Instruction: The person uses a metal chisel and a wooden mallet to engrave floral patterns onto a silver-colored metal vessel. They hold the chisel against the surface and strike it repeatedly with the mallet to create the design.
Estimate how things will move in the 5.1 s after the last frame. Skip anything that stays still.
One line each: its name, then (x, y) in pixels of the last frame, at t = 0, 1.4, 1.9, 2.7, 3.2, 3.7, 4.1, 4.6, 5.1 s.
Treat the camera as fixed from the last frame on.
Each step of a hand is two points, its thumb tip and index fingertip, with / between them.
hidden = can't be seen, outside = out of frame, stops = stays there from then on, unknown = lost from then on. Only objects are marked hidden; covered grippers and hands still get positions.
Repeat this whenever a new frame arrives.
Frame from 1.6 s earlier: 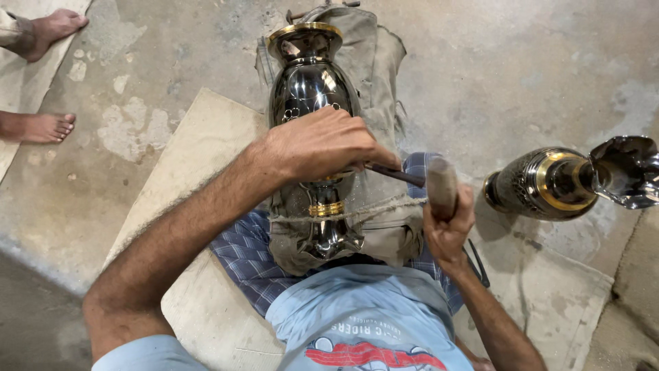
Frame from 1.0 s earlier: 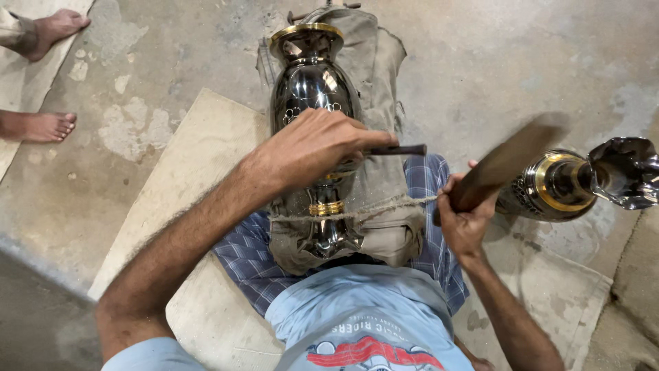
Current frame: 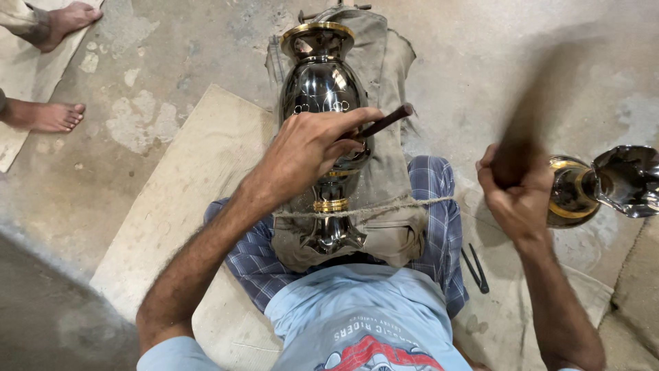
dark metal chisel: (383, 123) (389, 119) (394, 123) (392, 133) (378, 103) (380, 107) (386, 110) (395, 128) (393, 117)
wooden mallet stick: (530, 124) (474, 144) (450, 154) (490, 146) (449, 124) (457, 117) (466, 124) (475, 146) (451, 120)
left hand: (354, 150)/(375, 117) (361, 145)/(384, 113) (364, 144)/(392, 118) (359, 152)/(390, 125) (358, 138)/(373, 101) (358, 140)/(374, 100) (361, 141)/(385, 106) (362, 144)/(392, 120) (363, 140)/(386, 110)
right hand: (483, 165)/(502, 129) (475, 165)/(496, 125) (450, 191)/(464, 148) (461, 171)/(485, 135) (465, 166)/(468, 119) (478, 153)/(493, 107) (459, 175)/(476, 127) (464, 174)/(481, 146) (464, 155)/(476, 121)

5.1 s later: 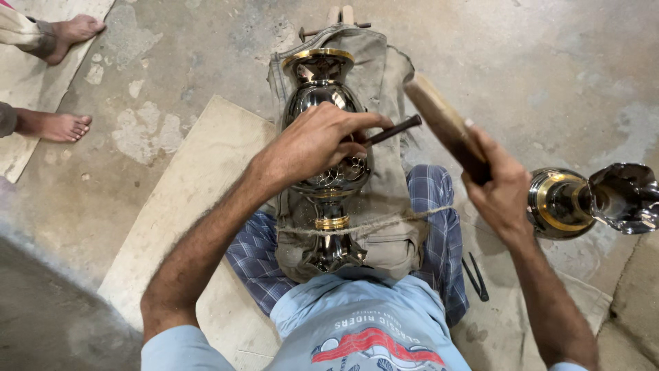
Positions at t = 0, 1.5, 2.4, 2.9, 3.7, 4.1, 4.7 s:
dark metal chisel: (392, 131) (334, 105) (332, 106) (327, 101) (334, 99) (354, 96) (378, 106)
wooden mallet stick: (451, 131) (462, 79) (456, 45) (462, 74) (445, 52) (461, 39) (449, 103)
left hand: (363, 154)/(386, 124) (347, 131)/(334, 92) (344, 134)/(329, 98) (343, 125)/(324, 92) (347, 126)/(329, 90) (354, 132)/(351, 92) (360, 140)/(374, 99)
right hand: (463, 165)/(475, 132) (491, 102)/(468, 63) (491, 62)/(470, 22) (489, 76)/(443, 48) (470, 65)/(443, 34) (466, 90)/(453, 47) (465, 145)/(475, 100)

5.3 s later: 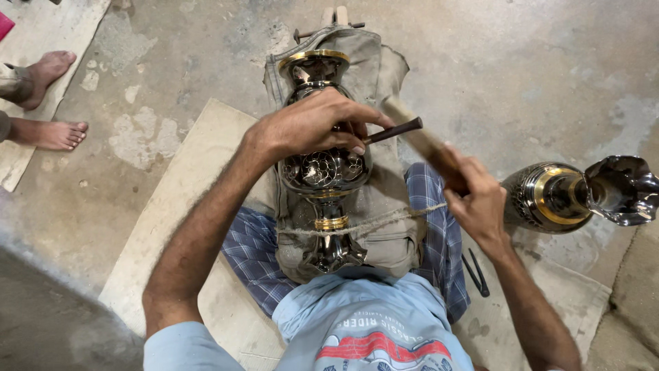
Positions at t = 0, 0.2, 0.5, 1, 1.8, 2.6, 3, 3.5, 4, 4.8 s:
dark metal chisel: (392, 132) (394, 137) (394, 147) (388, 120) (368, 100) (343, 94) (332, 89) (328, 92) (334, 90) (371, 100)
wooden mallet stick: (430, 149) (501, 140) (448, 160) (502, 111) (480, 74) (435, 55) (439, 49) (446, 15) (420, 40) (437, 91)
left hand: (363, 152)/(392, 123) (362, 153)/(393, 130) (360, 154)/(392, 137) (362, 144)/(385, 111) (353, 132)/(363, 99) (351, 130)/(338, 90) (347, 121)/(331, 81) (344, 120)/(324, 85) (349, 124)/(331, 85) (356, 132)/(366, 94)
right hand: (449, 180)/(454, 142) (451, 169)/(473, 143) (448, 172)/(463, 155) (463, 159)/(485, 134) (467, 126)/(473, 85) (464, 65)/(440, 24) (473, 74)/(431, 25) (454, 47)/outside (453, 58)/(429, 3) (463, 132)/(461, 82)

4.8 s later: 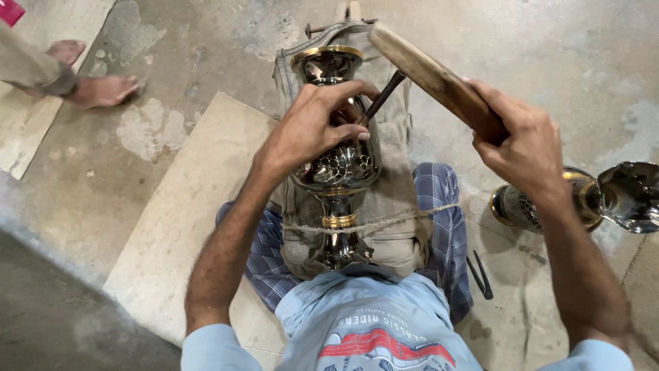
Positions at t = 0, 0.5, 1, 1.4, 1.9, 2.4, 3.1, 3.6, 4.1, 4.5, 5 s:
dark metal chisel: (382, 98) (400, 127) (401, 146) (398, 129) (385, 101) (383, 95) (346, 87) (339, 89) stops
wooden mallet stick: (448, 91) (457, 121) (469, 154) (451, 125) (507, 88) (500, 76) (460, 13) (444, 13) (437, 4) (460, 28) (464, 31)
left hand: (365, 130)/(377, 92) (367, 146)/(399, 120) (361, 144)/(397, 134) (362, 143)/(390, 123) (363, 133)/(380, 93) (363, 131)/(377, 94) (356, 119)/(345, 80) (351, 117)/(336, 83) stops
right hand: (473, 133)/(474, 82) (461, 164)/(483, 119) (451, 172)/(475, 149) (457, 161)/(468, 133) (478, 135)/(506, 89) (480, 128)/(492, 80) (480, 44)/outside (474, 36)/outside (471, 41)/(427, 0) (473, 39)/outside (484, 41)/outside

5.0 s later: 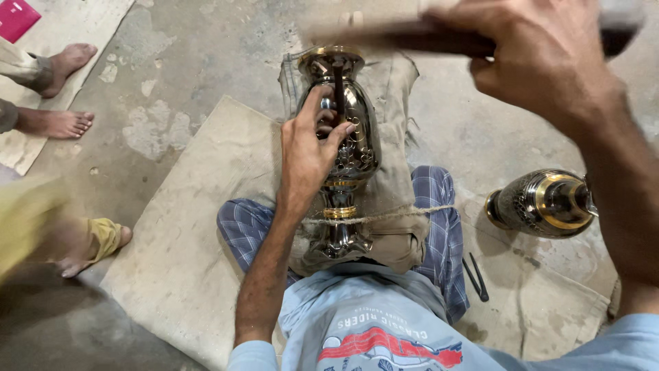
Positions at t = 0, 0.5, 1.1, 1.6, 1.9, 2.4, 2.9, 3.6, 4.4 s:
dark metal chisel: (339, 95) (258, 146) (293, 182) (294, 178) (284, 161) (302, 118) (337, 111) (340, 112) (364, 115)
wooden mallet stick: (458, 37) (437, 123) (357, 239) (363, 225) (476, 203) (471, 143) (460, 101) (481, 71) (441, 97)
shiny metal vase with gold bands: (350, 151) (350, 151) (335, 149) (333, 154) (330, 171) stops
left hand: (352, 122)/(338, 89) (290, 158)/(271, 143) (305, 192)/(304, 177) (304, 184)/(300, 169) (301, 168)/(283, 150) (325, 140)/(295, 103) (348, 133)/(331, 95) (351, 132)/(337, 95) (353, 137)/(359, 109)
right hand: (477, 46)/(441, 4) (440, 183)/(437, 147) (380, 251)/(377, 224) (380, 249)/(382, 223) (421, 216)/(433, 206) (431, 194)/(436, 185) (470, 164)/(483, 122) (497, 110)/(488, 49) (495, 121)/(478, 69)

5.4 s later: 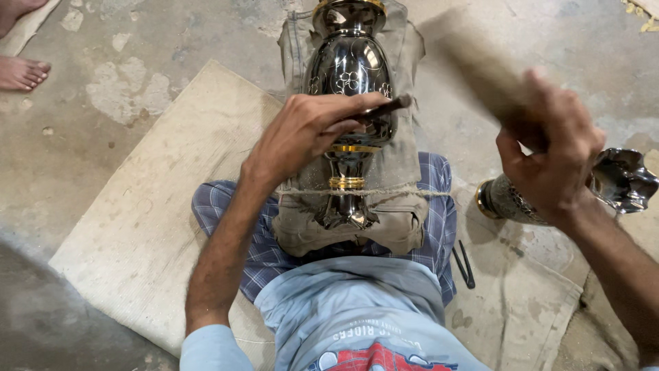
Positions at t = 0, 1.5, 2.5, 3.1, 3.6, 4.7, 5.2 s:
dark metal chisel: (385, 108) (312, 115) (326, 99) (333, 101) (348, 106) (378, 126) (347, 110)
wooden mallet stick: (492, 82) (409, 57) (520, 38) (453, 53) (457, 66) (541, 125) (494, 113)
left hand: (356, 126)/(381, 103) (333, 128)/(310, 106) (344, 122)/(322, 86) (345, 123)/(328, 91) (348, 126)/(343, 93) (356, 137)/(377, 114) (349, 127)/(350, 98)
right hand: (517, 121)/(525, 88) (477, 75)/(426, 31) (525, 73)/(502, 28) (505, 70)/(472, 11) (519, 94)/(499, 23) (521, 147)/(542, 121) (514, 137)/(523, 98)

